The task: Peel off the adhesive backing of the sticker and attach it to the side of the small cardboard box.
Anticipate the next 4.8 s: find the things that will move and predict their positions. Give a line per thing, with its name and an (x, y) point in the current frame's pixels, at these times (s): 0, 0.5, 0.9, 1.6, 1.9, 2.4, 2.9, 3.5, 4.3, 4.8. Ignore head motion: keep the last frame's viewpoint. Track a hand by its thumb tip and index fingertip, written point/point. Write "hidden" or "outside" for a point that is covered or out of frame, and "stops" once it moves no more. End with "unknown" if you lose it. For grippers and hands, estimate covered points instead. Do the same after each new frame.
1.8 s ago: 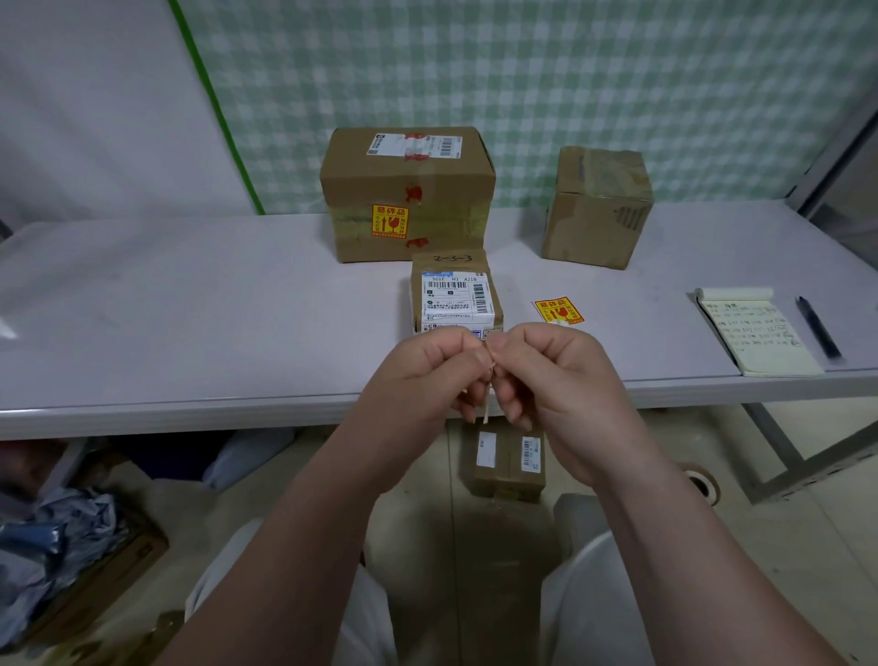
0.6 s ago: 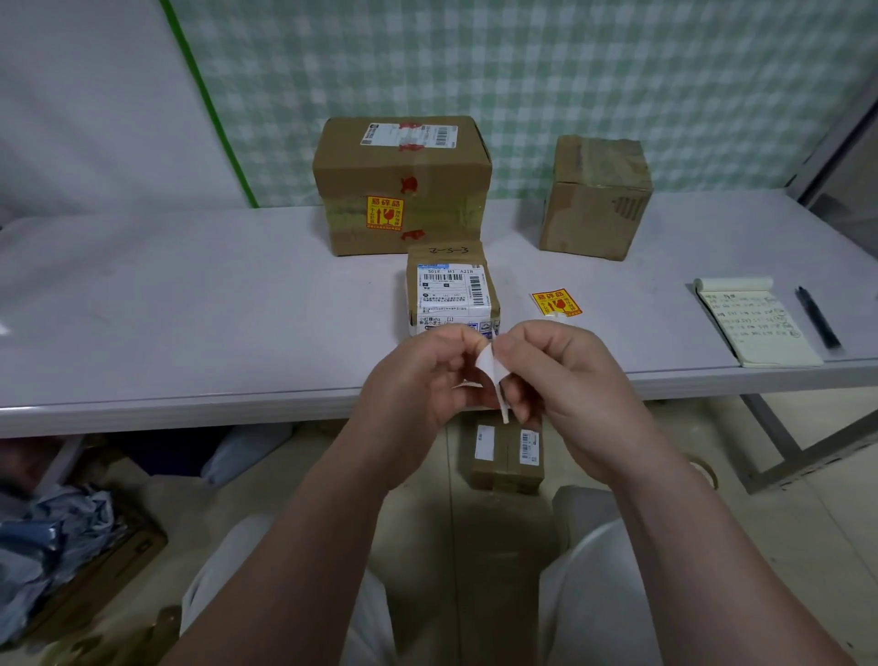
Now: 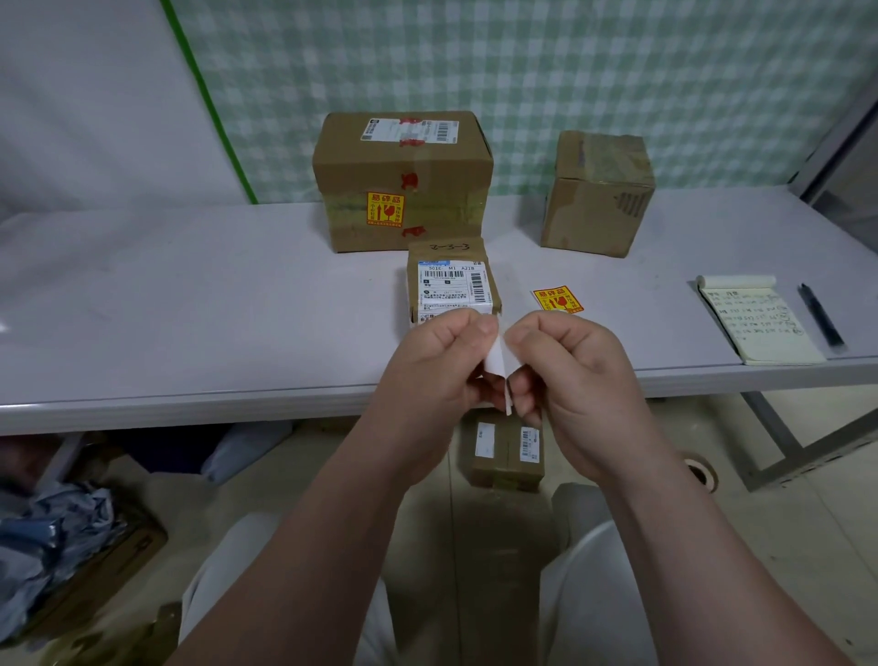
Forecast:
yellow fragile sticker: (501, 365) (507, 370) (505, 363) (500, 348) (502, 361) (505, 346) (502, 335) (515, 319) (508, 327) (492, 309)
white backing paper piece: hidden hidden hidden hidden hidden hidden hidden hidden (566, 322) (602, 308)
left hand: (494, 320)/(514, 353) (500, 328)/(503, 363) (495, 327)/(510, 357) (479, 297)/(515, 330) (508, 304)/(515, 342) (497, 298)/(523, 318) (478, 288)/(499, 306) (517, 290)/(557, 311) (507, 307)/(535, 299) (494, 307)/(502, 300)
right hand: (505, 329)/(504, 364) (501, 312)/(502, 371) (509, 312)/(502, 359) (512, 308)/(512, 356) (517, 304)/(500, 353) (512, 285)/(511, 337) (542, 273)/(508, 320) (526, 274)/(517, 313) (566, 272)/(553, 315) (596, 300)/(598, 300)

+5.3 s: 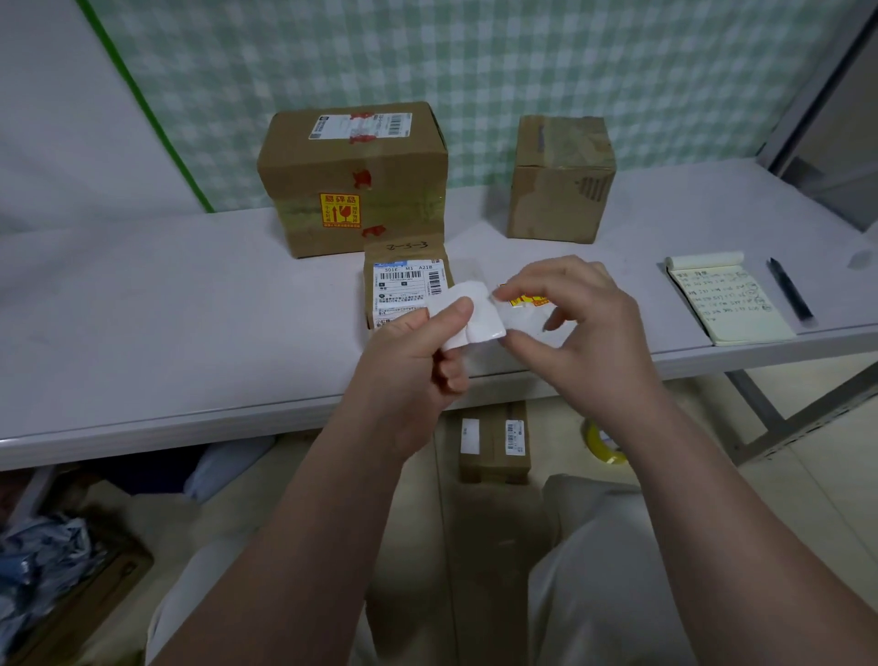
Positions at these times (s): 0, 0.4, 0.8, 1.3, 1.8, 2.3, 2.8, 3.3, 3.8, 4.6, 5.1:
yellow fragile sticker: (468, 313) (462, 331) (480, 329) (488, 316) (488, 315) (488, 316) (469, 337) (471, 359) (480, 324) (491, 318) (486, 313)
left hand: (469, 306)/(471, 309) (456, 287)/(483, 346) (500, 334)/(505, 305) (489, 330)/(498, 311) (474, 339)/(495, 324) (473, 336)/(491, 320) (452, 329)/(470, 307) (473, 337)/(485, 292) (490, 334)/(496, 324) (463, 336)/(488, 320) (484, 328)/(487, 312)
right hand: (503, 326)/(492, 289) (486, 329)/(482, 331) (500, 327)/(507, 328) (511, 326)/(491, 332) (505, 331)/(497, 343) (512, 340)/(498, 341) (480, 359)/(479, 341) (482, 354)/(480, 347) (494, 344)/(489, 350) (518, 332)/(501, 341) (506, 341)/(499, 347)

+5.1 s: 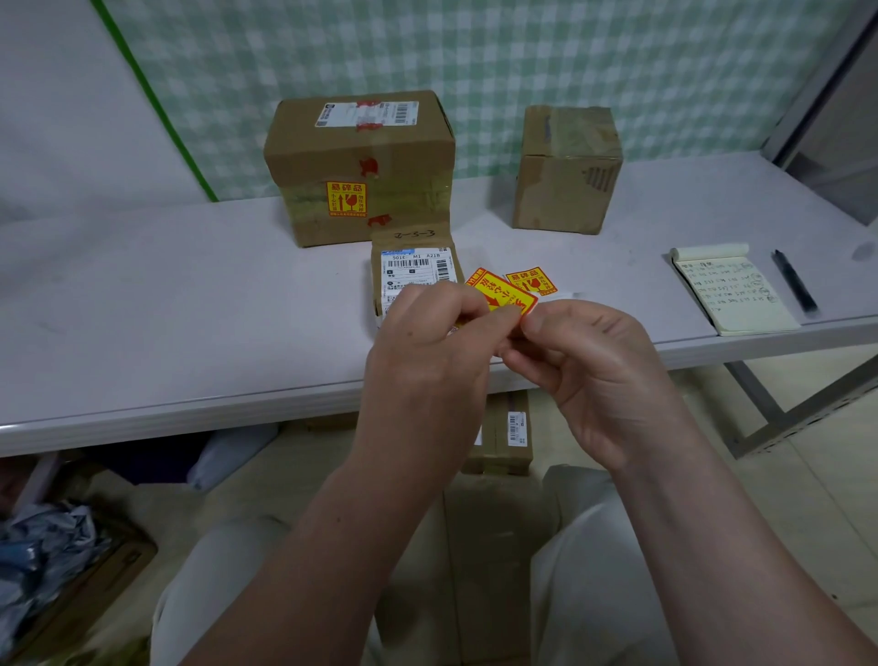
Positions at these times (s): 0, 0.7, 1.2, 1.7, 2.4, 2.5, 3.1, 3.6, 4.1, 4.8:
yellow fragile sticker: (499, 295) (500, 298) (507, 321) (512, 312) (500, 344) (498, 350) (507, 341) (499, 336) (494, 333) (474, 314)
left hand: (499, 310)/(500, 296) (497, 304)/(503, 299) (488, 335)/(508, 301) (504, 321)/(510, 323) (487, 321)/(509, 326) (490, 323)/(512, 326) (493, 316)/(506, 328) (484, 313)/(500, 326) (479, 296)/(496, 314) (461, 293)/(488, 290)
right hand: (519, 324)/(513, 329) (516, 313)/(532, 344) (515, 309)/(513, 323) (517, 326)/(508, 334) (525, 330)/(517, 342) (517, 322)/(512, 343) (511, 326)/(504, 340) (506, 300)/(500, 332) (507, 295)/(499, 320) (517, 296)/(500, 317)

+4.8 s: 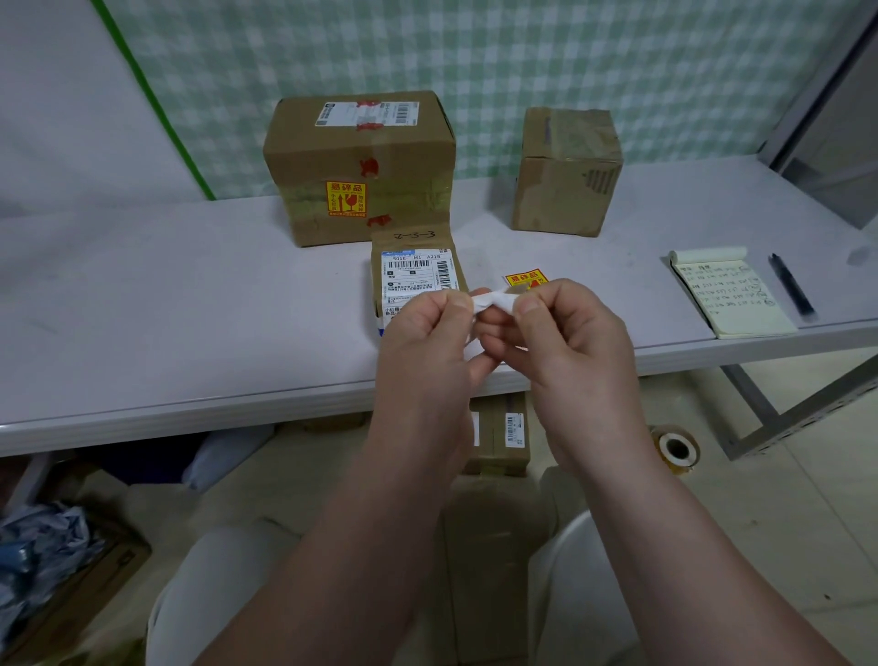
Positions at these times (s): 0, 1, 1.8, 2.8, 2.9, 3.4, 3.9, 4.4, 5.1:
yellow fragile sticker: (476, 316) (481, 328) (453, 308) (461, 307) (460, 306) (509, 316) (517, 327) (527, 328) (543, 333)
white backing paper strip: (499, 301) (518, 310) (546, 310) hidden hidden hidden hidden hidden hidden
left hand: (463, 295)/(491, 293) (465, 308)/(483, 303) (423, 287)/(435, 281) (434, 288)/(457, 285) (423, 284)/(434, 284) (510, 299)/(506, 297) (501, 297)/(518, 306) (507, 297)/(528, 307) (535, 284)/(548, 313)
right hand: (519, 298)/(502, 319) (548, 295)/(534, 309) (558, 314)/(552, 329) (491, 313)/(487, 308) (491, 311)/(489, 309) (514, 308)/(502, 304) (517, 316)/(510, 315) (556, 274)/(522, 318) (546, 302)/(532, 311)

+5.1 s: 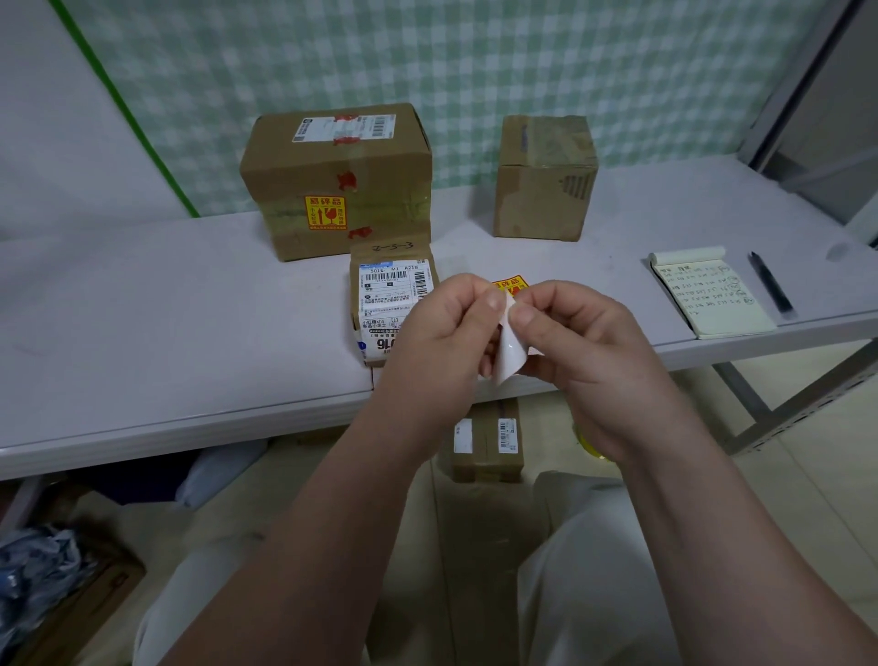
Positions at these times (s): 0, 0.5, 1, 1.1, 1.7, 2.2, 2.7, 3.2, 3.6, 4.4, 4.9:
yellow fragile sticker: (509, 343) (564, 305) (574, 291) (568, 291) (446, 310) (399, 364) (404, 345) (409, 344) (420, 344) (411, 349) (412, 349)
white backing paper scrap: hidden (462, 283) (517, 309) (520, 311) hidden hidden hidden hidden hidden hidden hidden
left hand: (499, 295)/(513, 324) (446, 278)/(468, 281) (509, 308)/(512, 334) (503, 301)/(515, 300) (432, 299)/(423, 287) (381, 353)/(365, 322) (379, 334)/(347, 307) (380, 322)/(349, 292) (388, 343)/(382, 292) (410, 388)/(406, 287) (393, 329)/(407, 288)
right hand: (510, 312)/(499, 322) (586, 289)/(574, 295) (598, 295)/(597, 293) (587, 294)/(590, 287) (454, 332)/(462, 306) (414, 354)/(411, 361) (420, 334)/(420, 336) (418, 320)/(423, 335) (433, 315)/(431, 331) (424, 330)/(423, 336) (442, 323)/(447, 330)

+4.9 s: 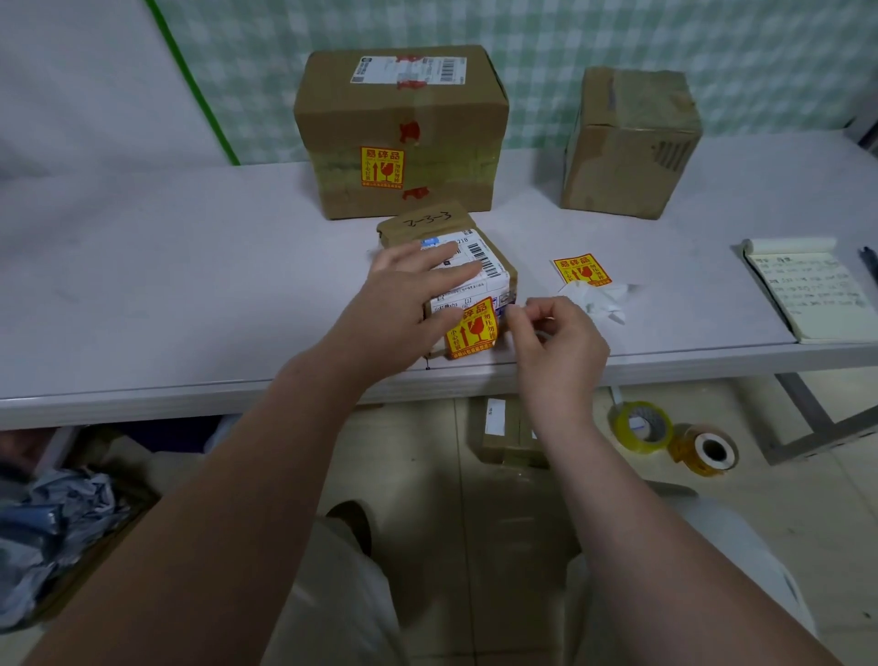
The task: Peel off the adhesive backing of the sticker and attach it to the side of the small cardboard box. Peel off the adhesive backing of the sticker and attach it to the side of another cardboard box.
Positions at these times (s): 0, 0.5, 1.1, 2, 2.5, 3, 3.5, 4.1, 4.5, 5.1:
yellow fragile sticker: (472, 328) (456, 324) (475, 317) (444, 237) (340, 79) (328, 58) stops
small cardboard box with shipping label: (453, 275) (452, 276) (448, 271) (440, 185) (344, 34) (333, 33) stops
medium taped cardboard box: (630, 141) (630, 141) (630, 141) (630, 141) (630, 141) (630, 141) (630, 141) (619, 158) (536, 174) (415, 233)
left hand: (459, 306)/(475, 260) (426, 339)/(467, 266) (470, 319)/(466, 259) (457, 250)/(402, 151) (317, 77)/outside (306, 58)/outside (578, 164)/(560, 133) (627, 83)/(585, 89) (549, 162)/(474, 68) (413, 259)/(304, 194)
right hand: (512, 302)/(516, 310) (406, 359)/(478, 302) (484, 314)/(519, 290) (439, 232)/(493, 161) (372, 72)/outside (451, 90)/(447, 37) (692, 126)/(715, 120) (728, 93)/(697, 103) (662, 106)/(642, 94) (424, 274)/(409, 218)

